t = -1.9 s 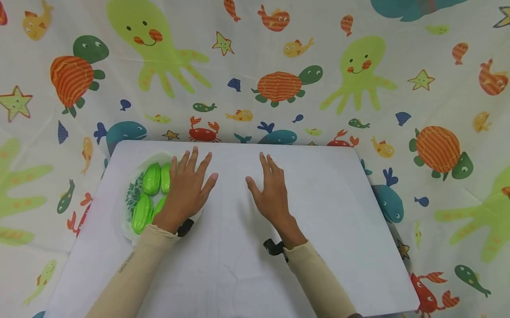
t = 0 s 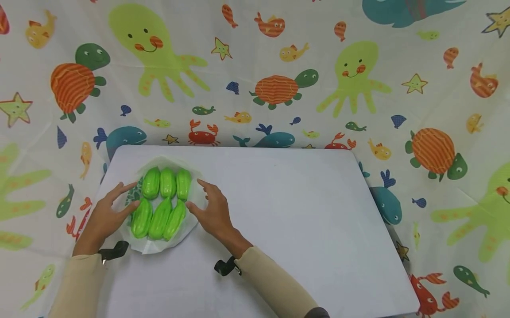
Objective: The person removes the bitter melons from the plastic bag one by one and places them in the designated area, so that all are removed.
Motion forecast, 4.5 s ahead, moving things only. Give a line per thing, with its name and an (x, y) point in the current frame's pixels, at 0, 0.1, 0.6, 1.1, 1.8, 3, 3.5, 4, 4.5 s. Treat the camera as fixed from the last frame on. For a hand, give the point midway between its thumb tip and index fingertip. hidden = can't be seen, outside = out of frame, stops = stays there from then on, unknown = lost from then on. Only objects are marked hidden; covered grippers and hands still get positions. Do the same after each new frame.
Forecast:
left hand: (130, 193) (130, 194) (128, 196) (127, 197) (125, 199) (123, 201) (121, 203) stops
right hand: (187, 191) (185, 192) (179, 191) (173, 189) (172, 186) (175, 186) (174, 186) (176, 186) (172, 189)

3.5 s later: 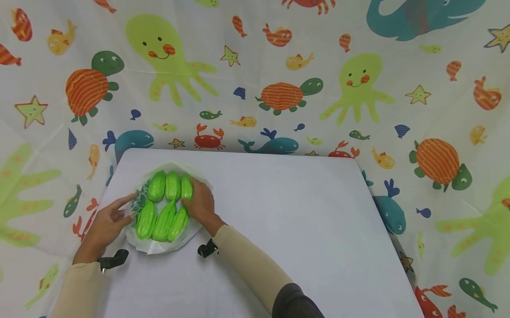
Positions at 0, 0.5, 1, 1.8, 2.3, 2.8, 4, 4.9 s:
green bitter melon: (186, 188) (186, 187) (183, 189) (189, 192) (200, 186) (222, 182) (238, 184) (237, 185)
right hand: (180, 188) (181, 188) (178, 192) (185, 196) (197, 192) (218, 187) (235, 187) (228, 188)

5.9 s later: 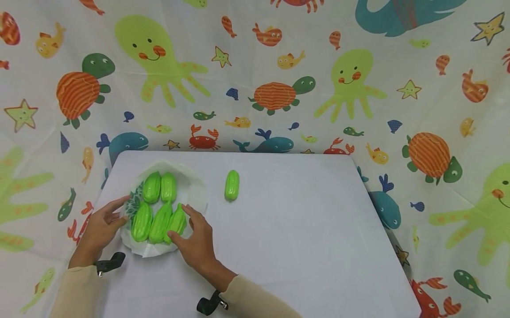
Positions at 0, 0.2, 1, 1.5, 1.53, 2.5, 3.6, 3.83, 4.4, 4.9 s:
green bitter melon: (175, 223) (175, 223) (176, 222) (177, 221) (177, 221) (201, 196) (245, 182) (250, 183) (254, 182) (259, 185)
right hand: (170, 218) (163, 223) (165, 223) (167, 224) (167, 223) (193, 198) (238, 183) (243, 184) (248, 183) (239, 179)

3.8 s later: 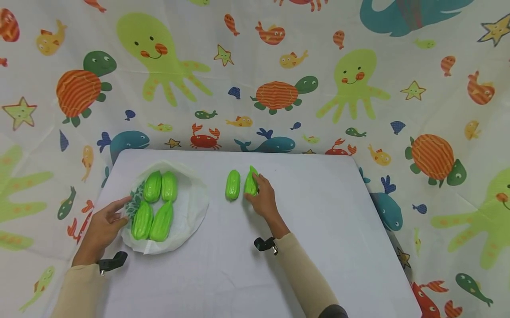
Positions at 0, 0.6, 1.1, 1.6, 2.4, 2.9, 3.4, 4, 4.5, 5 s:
green bitter melon: (162, 223) (162, 223) (162, 223) (162, 223) (162, 223) (161, 222) (161, 222) (162, 221) (164, 219) (176, 208)
right hand: (244, 183) (249, 183) (241, 179) (205, 187) (155, 218) (152, 223) (152, 224) (155, 222) (157, 220) (170, 210)

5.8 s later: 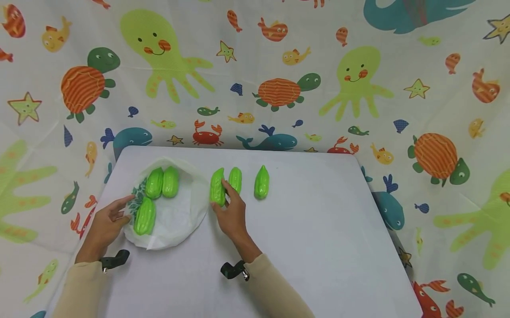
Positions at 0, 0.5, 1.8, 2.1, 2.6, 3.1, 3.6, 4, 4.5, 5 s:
green bitter melon: (218, 188) (247, 178) (288, 180) stops
right hand: (212, 191) (242, 180) (285, 180) (285, 180) (278, 175) (243, 173) (210, 178) (194, 181) (172, 185) (164, 184)

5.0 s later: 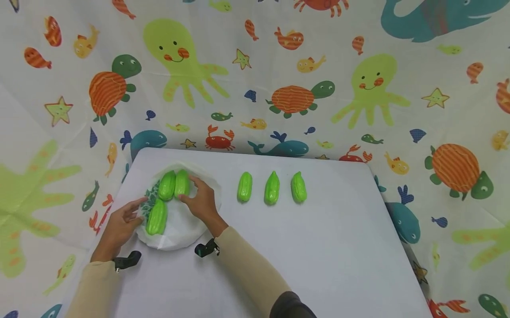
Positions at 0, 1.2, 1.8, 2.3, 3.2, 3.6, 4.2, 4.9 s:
green bitter melon: (182, 184) (182, 185) (179, 193) (181, 199) (208, 209) (224, 216) (240, 224) (240, 227)
right hand: (178, 185) (174, 187) (172, 196) (174, 202) (201, 216) (218, 223) (233, 231) (234, 233)

